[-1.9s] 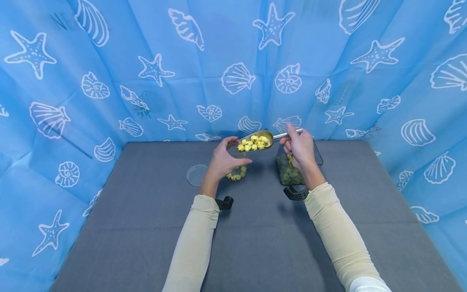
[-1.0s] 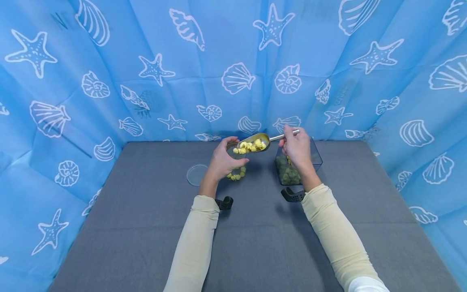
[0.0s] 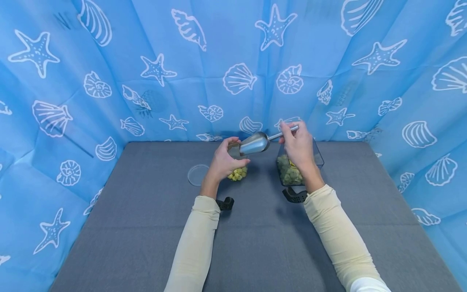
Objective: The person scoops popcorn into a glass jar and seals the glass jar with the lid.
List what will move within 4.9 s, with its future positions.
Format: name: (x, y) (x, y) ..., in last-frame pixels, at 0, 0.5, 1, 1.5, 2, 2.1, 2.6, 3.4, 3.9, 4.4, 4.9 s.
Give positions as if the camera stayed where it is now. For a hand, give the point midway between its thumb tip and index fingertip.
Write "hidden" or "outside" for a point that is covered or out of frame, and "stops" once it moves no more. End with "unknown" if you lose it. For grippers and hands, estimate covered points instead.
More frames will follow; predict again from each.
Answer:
metal scoop: (258, 143) (275, 133) (287, 133) (304, 132) (307, 143) (304, 146) (300, 149) (297, 149) (297, 150) (296, 154) (296, 156)
left hand: (248, 149) (250, 149) (259, 143) (282, 142) (292, 148) (294, 150) (298, 151) stops
right hand: (289, 125) (310, 121) (323, 118) (343, 117) (338, 122) (333, 124) (317, 128) (309, 133) (311, 134) (307, 137) (306, 138)

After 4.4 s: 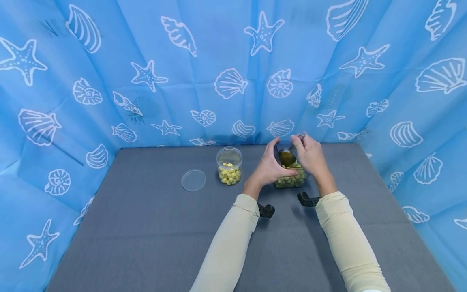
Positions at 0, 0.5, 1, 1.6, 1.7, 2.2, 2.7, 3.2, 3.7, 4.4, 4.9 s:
metal scoop: (288, 156) (288, 158) (289, 159) (287, 160) (288, 159) (288, 158) (292, 156) (294, 154) (296, 150) (296, 150) (300, 145)
right hand: (298, 139) (297, 141) (298, 140) (297, 140) (299, 139) (301, 137) (310, 134) (312, 130) (314, 127) (315, 126) (321, 122)

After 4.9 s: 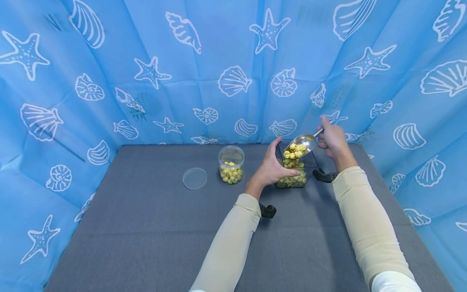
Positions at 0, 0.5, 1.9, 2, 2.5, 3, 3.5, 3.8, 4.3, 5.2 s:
metal scoop: (303, 145) (308, 144) (304, 137) (303, 136) (291, 131) (279, 132) (269, 134) (263, 136) (260, 140) (256, 146)
left hand: (295, 153) (295, 152) (292, 151) (290, 149) (277, 139) (265, 132) (254, 132) (248, 135) (243, 142) (244, 152)
right hand: (324, 122) (331, 124) (333, 123) (333, 122) (324, 120) (312, 121) (300, 124) (295, 124) (290, 128) (285, 130)

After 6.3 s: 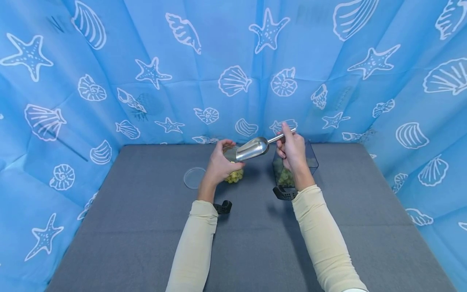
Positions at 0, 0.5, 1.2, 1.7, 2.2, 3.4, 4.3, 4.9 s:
metal scoop: (255, 147) (256, 144) (269, 136) (286, 127) (302, 130) (294, 149) (290, 151) (290, 152)
left hand: (243, 152) (244, 152) (249, 147) (264, 142) (282, 142) (294, 150) (297, 151) unknown
right hand: (285, 129) (288, 128) (302, 121) (319, 110) (335, 109) (297, 139) stops

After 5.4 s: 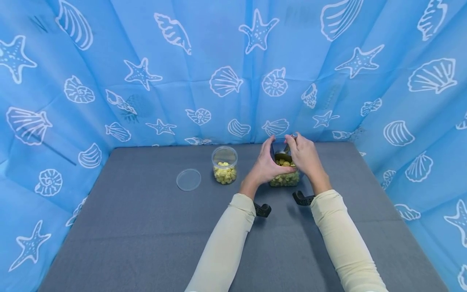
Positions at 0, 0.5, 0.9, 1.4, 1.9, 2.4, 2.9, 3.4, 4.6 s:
right hand: (291, 139) (292, 139) (293, 138) (297, 134) (297, 137) (303, 134) (305, 132) (306, 129) (302, 126)

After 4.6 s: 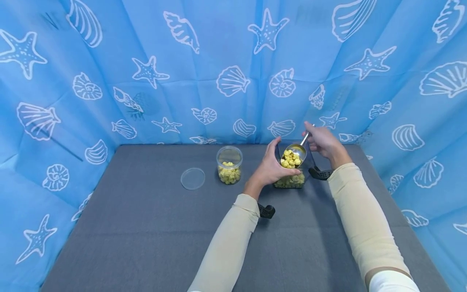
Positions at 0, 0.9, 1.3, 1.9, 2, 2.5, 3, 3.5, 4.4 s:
metal scoop: (295, 153) (304, 146) (307, 147) (309, 147) (308, 147) (306, 143) (304, 138) (294, 135) (270, 133)
right hand: (309, 128) (325, 122) (330, 124) (331, 129) (331, 129) (332, 125) (333, 121) (325, 117) (303, 118)

